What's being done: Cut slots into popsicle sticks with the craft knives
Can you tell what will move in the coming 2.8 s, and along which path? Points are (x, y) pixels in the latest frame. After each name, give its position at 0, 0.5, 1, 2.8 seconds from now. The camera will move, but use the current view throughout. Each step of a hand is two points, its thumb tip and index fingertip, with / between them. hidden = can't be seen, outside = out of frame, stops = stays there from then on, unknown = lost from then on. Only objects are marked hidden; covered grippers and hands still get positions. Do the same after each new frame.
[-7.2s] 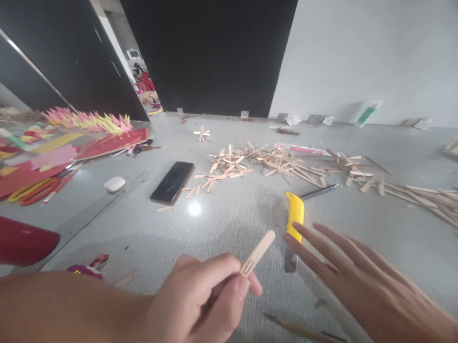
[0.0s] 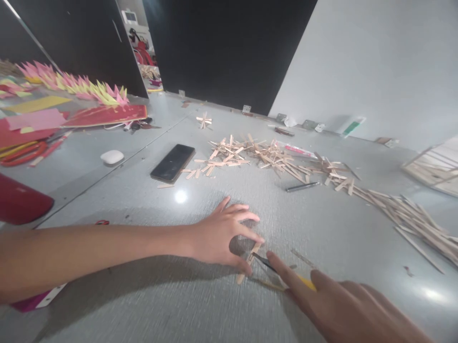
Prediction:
yellow utility knife: (303, 281) (280, 264) hidden hidden
right hand: (330, 299)/(273, 257) (314, 273)/(284, 275) unknown

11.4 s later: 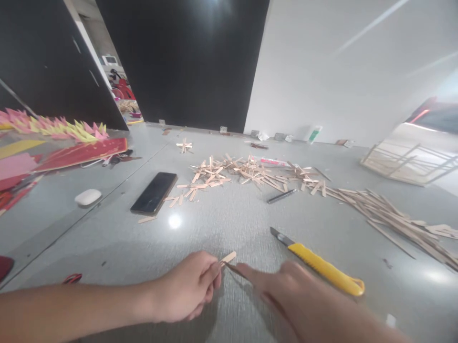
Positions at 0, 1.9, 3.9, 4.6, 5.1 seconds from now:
slotted wooden popsicle stick: (220, 264) (220, 249) (228, 257) (225, 257) (226, 251)
thin wood-colored craft knife: hidden (253, 269) hidden (236, 271) (237, 267)
left hand: (230, 261)/(216, 285) (223, 259)/(214, 282) (227, 263)/(227, 288) (227, 262)/(223, 289) (223, 257)/(222, 277)

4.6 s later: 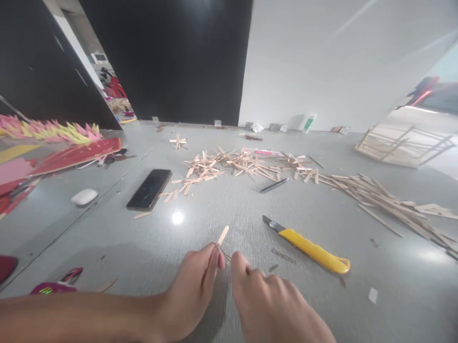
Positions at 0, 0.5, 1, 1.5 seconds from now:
slotted wooden popsicle stick: (218, 245) (219, 240) (214, 223) (215, 223)
thin wood-colored craft knife: (229, 257) (230, 254) (229, 237) hidden
left hand: (218, 250)/(216, 274) (215, 246)/(216, 263) (208, 230)/(212, 247) (210, 237)/(214, 252)
right hand: (266, 290)/(244, 276) (260, 285)/(240, 277) (257, 265)/(233, 251) unknown

